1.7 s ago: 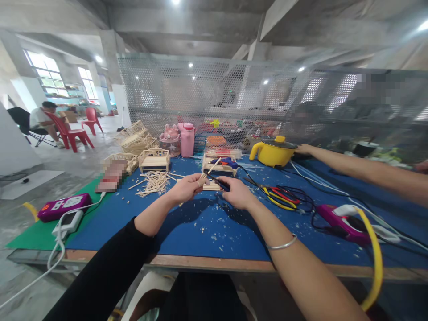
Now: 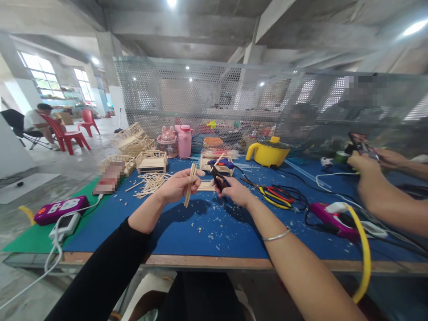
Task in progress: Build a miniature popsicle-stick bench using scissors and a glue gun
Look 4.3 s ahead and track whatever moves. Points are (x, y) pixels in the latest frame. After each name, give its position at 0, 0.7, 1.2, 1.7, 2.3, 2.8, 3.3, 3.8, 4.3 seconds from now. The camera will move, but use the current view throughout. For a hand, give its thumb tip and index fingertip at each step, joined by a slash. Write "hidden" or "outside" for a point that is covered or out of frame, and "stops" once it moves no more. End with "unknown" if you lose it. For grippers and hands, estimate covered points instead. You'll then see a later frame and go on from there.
dark-handled cutting scissors: (218, 179) (209, 190) (223, 179) (224, 177) (221, 175) (215, 177) (207, 186) stops
small bunch of wooden sticks: (190, 185) (189, 176) hidden hidden (176, 168) (192, 179) (188, 177) stops
left hand: (201, 177)/(203, 175) (202, 176)/(200, 181) (183, 181)/(185, 178) (189, 189)/(190, 191) (183, 161)/(184, 162) (200, 170)/(201, 169) (192, 165)/(192, 163) stops
right hand: (223, 194)/(213, 186) (218, 200)/(203, 191) (227, 188)/(219, 181) (227, 186)/(219, 178) (214, 180)/(214, 175) (202, 186)/(205, 186) (197, 198)/(199, 191) (196, 198)/(197, 190) (196, 195)/(199, 192)

